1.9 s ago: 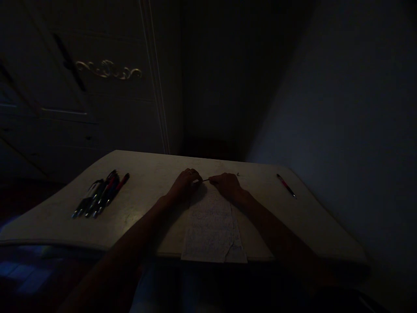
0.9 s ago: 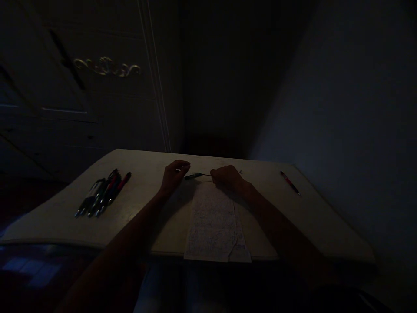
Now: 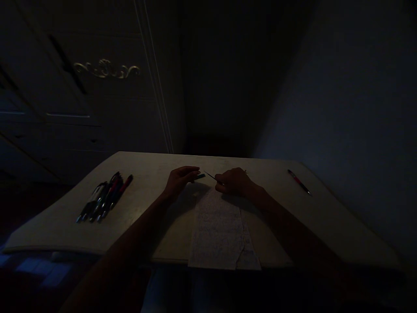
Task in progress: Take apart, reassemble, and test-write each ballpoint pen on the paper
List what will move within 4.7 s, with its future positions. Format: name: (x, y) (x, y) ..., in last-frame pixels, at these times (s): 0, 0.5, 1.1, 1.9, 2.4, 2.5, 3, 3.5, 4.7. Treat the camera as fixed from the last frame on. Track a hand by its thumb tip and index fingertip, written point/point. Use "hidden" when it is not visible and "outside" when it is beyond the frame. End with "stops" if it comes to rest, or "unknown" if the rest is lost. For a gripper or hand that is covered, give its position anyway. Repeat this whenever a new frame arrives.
green pen barrel: (197, 177) (195, 178) (195, 178) (196, 178) (193, 166) (195, 170) (196, 175) (198, 178) (201, 180)
thin ink refill: (211, 177) (210, 180) (213, 180) (224, 169) (225, 168) (226, 169) (224, 173) (218, 176) (216, 179)
dark pen grip section: (220, 183) (219, 187) (224, 184) (243, 191) stops
left hand: (199, 172)/(198, 170) (203, 174)/(200, 174) (204, 177)/(202, 176) (194, 179)/(193, 181) (195, 171)/(190, 169) (196, 174)/(191, 172) (196, 178)/(194, 175) (199, 180)/(198, 177) (203, 183)/(203, 180)
right hand: (217, 184)/(218, 182) (217, 188)/(218, 186) (219, 183)/(221, 184) (226, 170)/(227, 172) (228, 169)/(228, 171) (228, 169)/(228, 171) (228, 173)/(228, 175) (225, 176)/(225, 178) (218, 178)/(215, 174)

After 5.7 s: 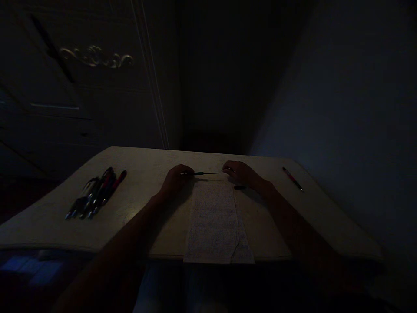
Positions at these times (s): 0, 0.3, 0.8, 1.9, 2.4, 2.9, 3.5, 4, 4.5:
dark pen grip section: (239, 188) (239, 188) hidden (238, 186) (229, 174) (228, 173) (216, 177) stops
right hand: (224, 171)/(222, 173) (222, 172)/(220, 174) (219, 175)/(217, 177) (240, 188)/(239, 186) (228, 176)/(226, 175) (229, 176)/(226, 174) (216, 180)/(212, 180) stops

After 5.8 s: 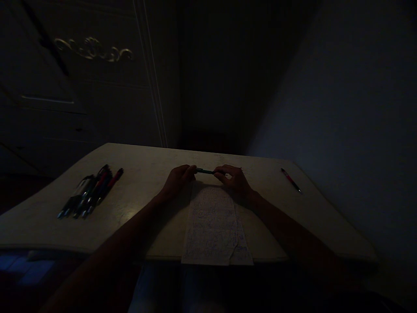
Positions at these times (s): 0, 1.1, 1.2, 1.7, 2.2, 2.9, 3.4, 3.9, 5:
small silver pen tip: (241, 169) (241, 169) (241, 169) (241, 169) (241, 169) (241, 169) (241, 169) (241, 169) (230, 167)
left hand: (196, 165)/(196, 176) (197, 167)/(196, 175) (199, 171)/(197, 173) (199, 171)/(196, 174) (199, 170)/(197, 175) (200, 174)/(199, 171) (200, 171)/(199, 172) (199, 174)/(196, 167) (194, 170)/(191, 166)
right hand: (215, 174)/(212, 174) (215, 174)/(213, 175) (215, 174)/(213, 174) (214, 174)/(212, 175) (215, 174)/(212, 174) (215, 174)/(213, 174) (214, 174)/(212, 174) (213, 175)/(209, 174) (232, 169)/(228, 168)

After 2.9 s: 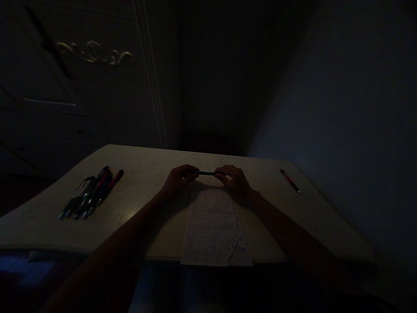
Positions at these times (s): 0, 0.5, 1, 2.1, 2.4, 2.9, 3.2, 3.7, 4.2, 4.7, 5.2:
small silver pen tip: (240, 170) (240, 170) (240, 170) (229, 168) (220, 170) stops
left hand: (199, 175)/(198, 172) (199, 172)/(198, 173) (198, 175)/(196, 169) (193, 171)/(190, 167) (192, 170)/(189, 167) (193, 170)/(189, 167) (192, 170)/(189, 167) (193, 171)/(190, 168) (194, 174)/(192, 172) (198, 175)/(194, 164) (193, 169)/(193, 170)
right hand: (214, 175)/(212, 175) (214, 175)/(212, 175) (212, 176)/(209, 175) (231, 170)/(227, 169) (221, 173)/(219, 170) (221, 171)/(220, 168) (220, 172)/(219, 169) (219, 172)/(219, 170) (217, 174)/(216, 171) (216, 172)/(216, 172) (219, 170)/(218, 170)

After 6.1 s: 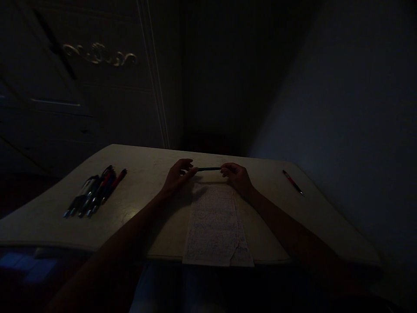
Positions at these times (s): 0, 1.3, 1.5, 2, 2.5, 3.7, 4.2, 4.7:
green pen barrel: (201, 170) (202, 171) (202, 172) (199, 170) (184, 174) (181, 168) (181, 167) (193, 164)
dark pen grip section: (216, 169) (217, 169) (217, 171) (213, 174) (190, 185) (196, 178) (196, 178) (203, 176)
small silver pen tip: (223, 168) (225, 169) (224, 172) (220, 175) (195, 193) (202, 182) (202, 182) (207, 182)
left hand: (196, 170)/(193, 164) (199, 171)/(198, 173) (199, 174)/(198, 172) (198, 170)/(196, 168) (176, 155)/(181, 155) (174, 156)/(176, 159) (173, 154)/(178, 156) (187, 150)/(194, 151)
right hand: (221, 169)/(221, 169) (223, 170)/(222, 170) (223, 171)/(221, 173) (219, 175)/(219, 181) (215, 171)/(212, 179) (220, 166)/(216, 178) (222, 164)/(218, 177) (215, 171)/(212, 175)

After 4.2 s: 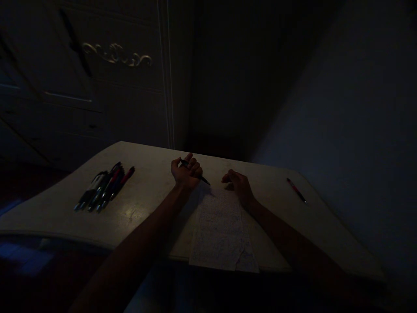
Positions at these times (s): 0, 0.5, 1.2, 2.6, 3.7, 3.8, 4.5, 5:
green pen barrel: (190, 169) (202, 166) (237, 167) (228, 176) (228, 177) stops
dark pen grip section: (204, 180) (211, 179) (227, 177) (214, 182) stops
small silver pen tip: (209, 184) (215, 185) (222, 182) (208, 186) stops
left hand: (182, 155)/(188, 158) (196, 152)/(204, 154) (212, 167)/(211, 163) (201, 198)/(206, 196) stops
right hand: (230, 169)/(224, 180) (223, 175)/(219, 178) (224, 178)/(225, 178) (211, 182)/(211, 186) stops

